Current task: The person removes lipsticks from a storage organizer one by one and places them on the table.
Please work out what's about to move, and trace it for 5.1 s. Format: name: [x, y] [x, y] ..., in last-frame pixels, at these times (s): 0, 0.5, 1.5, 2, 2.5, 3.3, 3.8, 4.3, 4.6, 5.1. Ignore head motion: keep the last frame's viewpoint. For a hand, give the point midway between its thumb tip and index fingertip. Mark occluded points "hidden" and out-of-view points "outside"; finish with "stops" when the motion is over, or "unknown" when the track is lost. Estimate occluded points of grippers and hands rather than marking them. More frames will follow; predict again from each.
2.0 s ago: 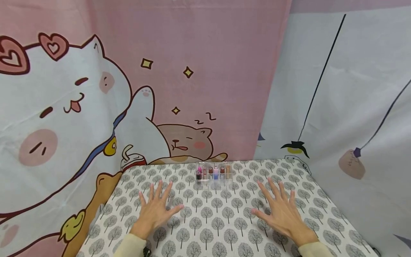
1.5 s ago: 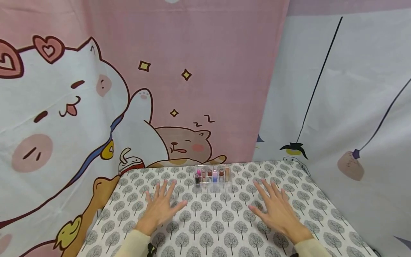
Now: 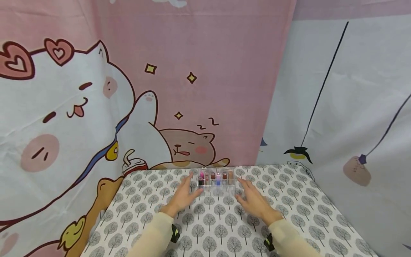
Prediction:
clear plastic lipstick organizer: [216, 181] [216, 181] [217, 185] [218, 190] [218, 194] [218, 200] [219, 205] stops
pale pink and beige lipstick: [207, 182] [207, 182] [207, 187] [207, 191] [207, 195] [207, 202] [208, 207] stops
black lipstick: [201, 183] [201, 183] [201, 188] [201, 192] [200, 196] [200, 203] [200, 208] [200, 211] stops
left hand: [202, 180] [205, 181] [205, 183] [206, 187] [205, 191] [204, 198] [205, 203] [205, 206] [205, 206] [207, 204]
right hand: [241, 187] [239, 187] [240, 190] [241, 193] [242, 195] [243, 202] [245, 207] [246, 209] [246, 210] [245, 200]

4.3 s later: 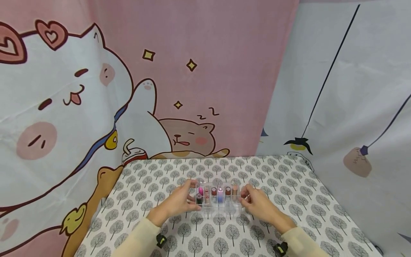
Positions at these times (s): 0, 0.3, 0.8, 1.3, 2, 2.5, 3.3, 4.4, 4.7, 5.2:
right hand: [244, 200] [244, 200] [244, 190] [232, 191] [215, 197] [213, 198] [210, 200] [211, 200] [211, 198] [214, 192]

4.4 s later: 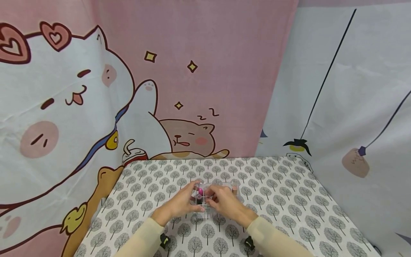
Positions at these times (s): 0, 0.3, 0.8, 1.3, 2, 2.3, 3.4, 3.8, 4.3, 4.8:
pale pink and beige lipstick: [207, 199] [207, 198] [209, 195] [216, 187] [231, 173] [236, 171] [248, 177] stops
right hand: [211, 200] [211, 198] [214, 192] [221, 182] [237, 168] [242, 165] [253, 172] stops

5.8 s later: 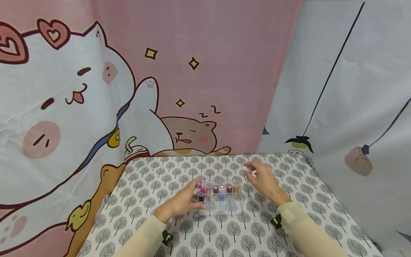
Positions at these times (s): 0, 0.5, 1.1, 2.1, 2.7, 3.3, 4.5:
right hand: [249, 169] [242, 173] [228, 182] [207, 194] stops

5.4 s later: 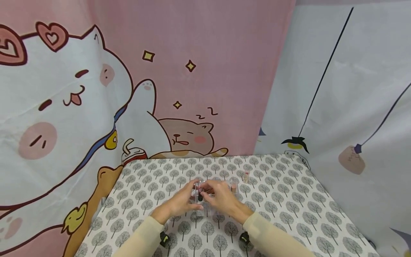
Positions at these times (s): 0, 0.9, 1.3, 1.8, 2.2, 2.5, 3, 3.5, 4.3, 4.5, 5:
black lipstick: [200, 196] [212, 186] [219, 182] [230, 177] [239, 172] [244, 170] [251, 170] [256, 170] [254, 175] [254, 176] [253, 179]
right hand: [205, 192] [217, 181] [225, 176] [237, 171] [246, 166] [251, 164] [259, 163] [264, 163] [261, 168] [261, 170] [259, 172]

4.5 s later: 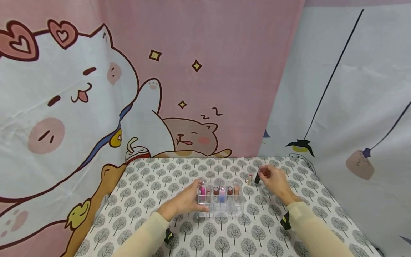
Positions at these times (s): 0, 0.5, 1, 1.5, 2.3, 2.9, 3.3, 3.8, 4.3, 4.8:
right hand: [265, 172] [263, 174] [263, 176] [263, 176] [263, 175] [264, 173] [263, 172] [256, 173] [248, 180] [241, 186]

